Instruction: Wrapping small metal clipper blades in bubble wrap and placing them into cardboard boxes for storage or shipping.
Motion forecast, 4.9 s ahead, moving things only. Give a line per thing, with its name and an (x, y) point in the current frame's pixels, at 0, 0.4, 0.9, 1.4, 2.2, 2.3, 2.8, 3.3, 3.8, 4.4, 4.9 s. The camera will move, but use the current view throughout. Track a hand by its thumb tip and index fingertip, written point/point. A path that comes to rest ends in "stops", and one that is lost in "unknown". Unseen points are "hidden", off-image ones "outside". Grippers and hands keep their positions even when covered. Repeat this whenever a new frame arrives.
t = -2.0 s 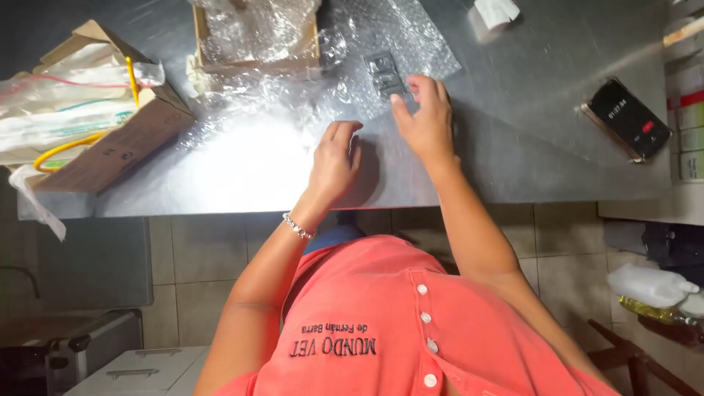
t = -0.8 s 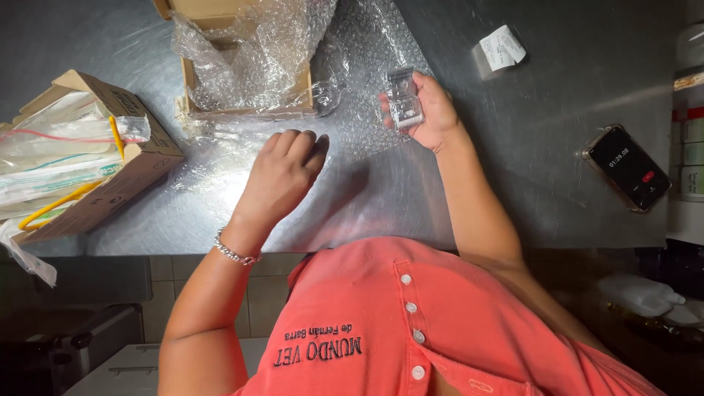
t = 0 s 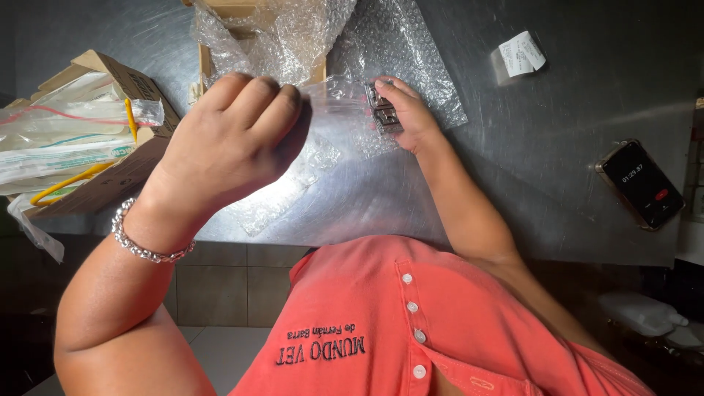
metal clipper blade: (386, 118) (380, 95) (389, 94) (393, 114) (417, 101) (428, 104) (364, 154) (406, 151) (555, 266) outside outside
metal clipper blade: hidden hidden hidden hidden (432, 110) (442, 129) (385, 158) hidden hidden outside outside
clear plastic film: (328, 110) (296, 164) (283, 161) (267, 155) (267, 155) (267, 155) (267, 155) (267, 155) (267, 155) hidden hidden
left hand: (306, 100)/(289, 112) (277, 148)/(271, 161) (252, 174)/(265, 173) (361, 157)/(366, 127) (363, 159)/(367, 136) (376, 154)/(373, 127) (354, 130)/(379, 131) (423, 173)/(425, 126) (560, 301)/(581, 261) outside outside
right hand: (376, 83)/(373, 85) (368, 104)/(383, 71) (378, 97)/(395, 69) (384, 118)/(410, 109) (403, 110)/(415, 108) (427, 98)/(421, 101) (369, 178)/(370, 128) (434, 151)/(428, 162) (574, 293)/(569, 297) outside outside

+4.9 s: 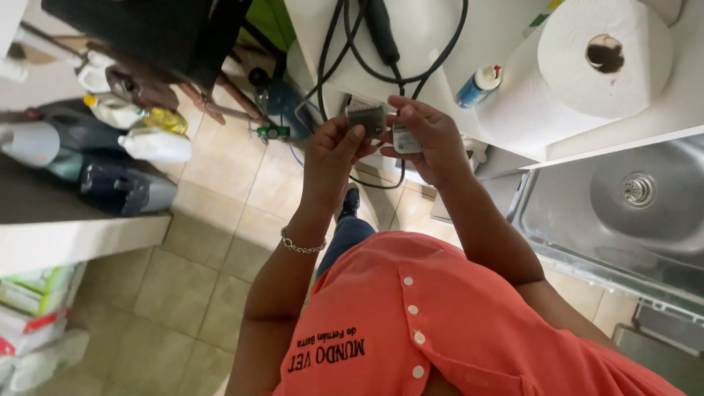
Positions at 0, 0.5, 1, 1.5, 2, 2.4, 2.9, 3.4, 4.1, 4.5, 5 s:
metal clipper blade: (365, 120) (392, 43) hidden hidden hidden hidden outside hidden hidden hidden hidden
metal clipper blade: (407, 140) (397, 61) hidden hidden hidden hidden outside hidden hidden hidden hidden
left hand: (361, 126)/(365, 122) (367, 17)/outside (351, 25)/(359, 18) (352, 35)/(360, 35) (351, 36)/(358, 37) (324, 50)/(333, 47) (258, 205)/(258, 196) outside outside outside outside
right hand: (405, 110)/(391, 101) (394, 25)/(402, 12) outside outside outside outside outside (221, 307)/(199, 317) outside outside outside

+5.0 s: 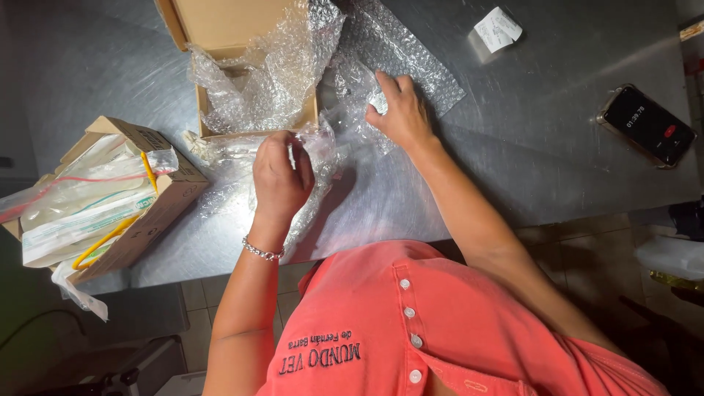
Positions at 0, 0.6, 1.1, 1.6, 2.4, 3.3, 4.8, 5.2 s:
metal clipper blade: (377, 102) (407, 107) (374, 113) (370, 129) (382, 109) (405, 107) (700, 378) outside
metal clipper blade: hidden hidden hidden hidden (386, 127) (425, 114) outside outside
clear plastic film: (303, 176) (274, 170) (274, 170) (352, 140) (354, 125) (278, 184) hidden hidden
left hand: (294, 147)/(294, 143) (395, 110)/(367, 119) (368, 94)/(355, 118) (359, 79)/(350, 103) (324, 93)/(309, 122) (227, 175)/(204, 203) (703, 382)/outside outside
right hand: (370, 108)/(380, 73) (403, 80)/(389, 73) (376, 89)/(366, 88) (367, 81)/(351, 96) (381, 84)/(373, 91) (412, 88)/(392, 85) outside outside

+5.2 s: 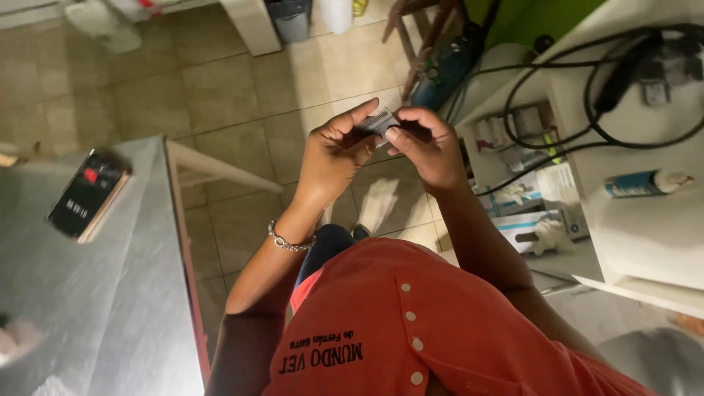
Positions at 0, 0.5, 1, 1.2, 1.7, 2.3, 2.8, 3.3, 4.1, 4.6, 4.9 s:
metal clipper blade: (377, 124) (585, 14) outside (678, 52) (654, 52) (645, 57) hidden hidden hidden hidden hidden
metal clipper blade: (384, 157) (597, 64) (688, 76) (677, 105) hidden hidden hidden hidden hidden hidden hidden
left hand: (376, 140)/(371, 106) (579, 9)/outside outside (675, 34)/(683, 37) (645, 40)/(655, 39) (635, 45)/(642, 44) (670, 40)/(670, 38) (595, 15)/(596, 26) (341, 82)/(347, 83) (249, 228)/(251, 224) outside
right hand: (392, 134)/(400, 117) (582, 45)/(588, 35) (693, 53)/(702, 52) (669, 102)/(684, 94) (686, 84)/(680, 88) (665, 62)/(662, 63) (660, 54)/(658, 53) (665, 108)/(672, 119) (656, 104)/(664, 101) unknown

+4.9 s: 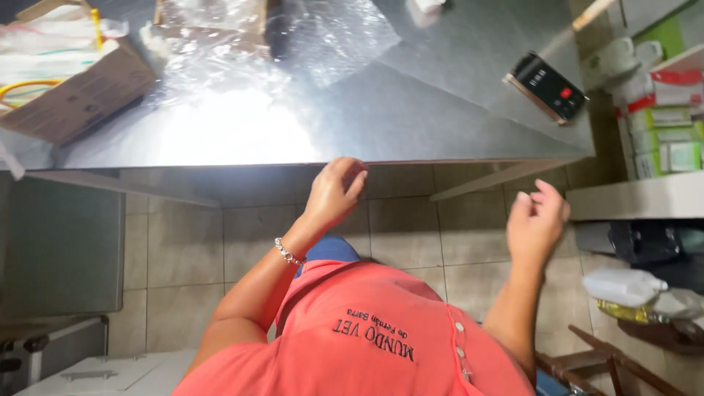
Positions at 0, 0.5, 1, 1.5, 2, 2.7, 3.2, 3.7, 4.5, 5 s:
clear plastic film: (220, 88) (220, 88) (218, 77) (218, 58) (210, 58) (208, 98) (179, 80) (273, 73) (306, 44) (295, 39)
crumpled white wad: (154, 42) (154, 42) (154, 42) (154, 42) (154, 42) (124, 20) (174, 50) (272, 68) hidden hidden
left hand: (366, 175)/(366, 170) (185, 90)/(178, 80) (183, 51)/(165, 26) (207, 47)/(204, 45) (194, 43)/(197, 27) (190, 119)/(193, 104) (144, 64)/(170, 59) (271, 36)/(289, 45) (294, 25)/(317, 41) outside/(305, 64)
right hand: (526, 200)/(540, 189) (250, 46)/(258, 15) (243, 81)/(242, 74) (222, 73)/(220, 20) (198, 70)/(204, 59) (137, 28)/(122, 10) (173, 46)/(148, 8) (240, 84)/(273, 21) (295, 19)/(304, 40) (275, 28)/(290, 0)

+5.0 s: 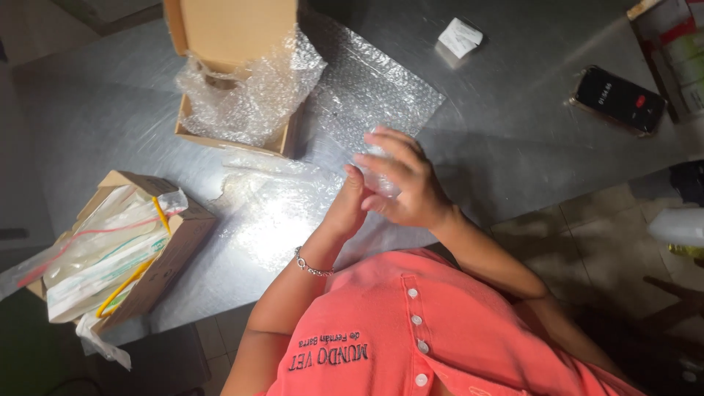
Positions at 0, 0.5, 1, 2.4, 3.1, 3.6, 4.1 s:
clear plastic film: (380, 176) (418, 138) (485, 85) (465, 148) stops
crumpled white wad: hidden (452, 123) (513, 69) (493, 99) (493, 99) (493, 99) hidden
flat bubble wrap sheet: (368, 90) (368, 90) (368, 90) (391, 170) (363, 190) (346, 166) (380, 82)
crumpled bubble wrap sheet: (248, 93) (248, 93) (243, 85) (196, 117) stops
left hand: (356, 155)/(396, 197) (326, 173)/(307, 152) (203, 102)/(200, 101) (309, 75)/(319, 89) (331, 145)/(332, 122) (315, 166)/(325, 130) (312, 90)/(277, 53)
right hand: (374, 194)/(373, 150) (450, 103)/(447, 108) (504, 71)/(518, 46) (450, 194)/(446, 188) (404, 130)/(406, 127) (368, 158)/(355, 157) (454, 67)/(456, 61)

